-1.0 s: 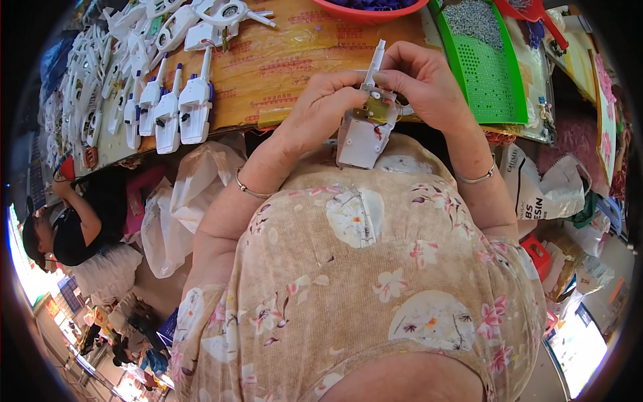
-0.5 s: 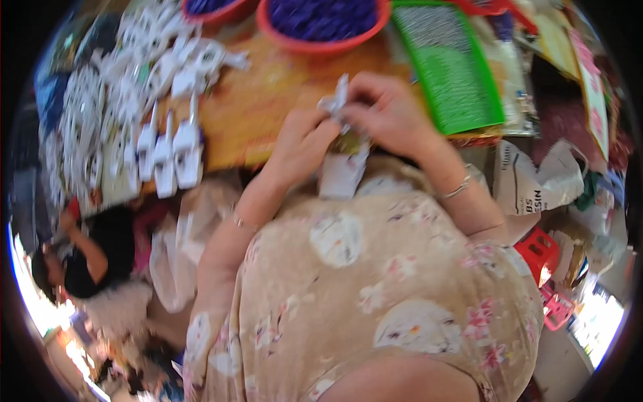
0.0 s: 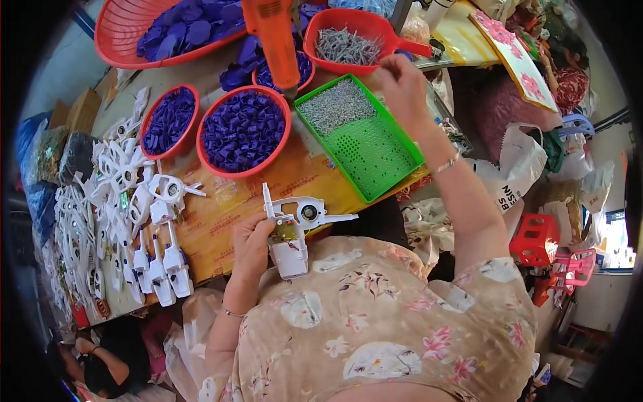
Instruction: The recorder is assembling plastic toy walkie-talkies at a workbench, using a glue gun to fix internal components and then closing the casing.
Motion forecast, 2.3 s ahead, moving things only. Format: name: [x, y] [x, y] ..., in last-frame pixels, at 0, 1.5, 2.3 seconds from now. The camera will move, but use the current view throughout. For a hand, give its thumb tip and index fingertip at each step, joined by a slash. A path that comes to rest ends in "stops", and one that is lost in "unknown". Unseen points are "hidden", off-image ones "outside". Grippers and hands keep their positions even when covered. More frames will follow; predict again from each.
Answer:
small gray metal pin: hidden [287, 171] [264, 189]
right hand: [379, 69]/[382, 66] [290, 178]/[280, 170] [267, 197]/[260, 188]

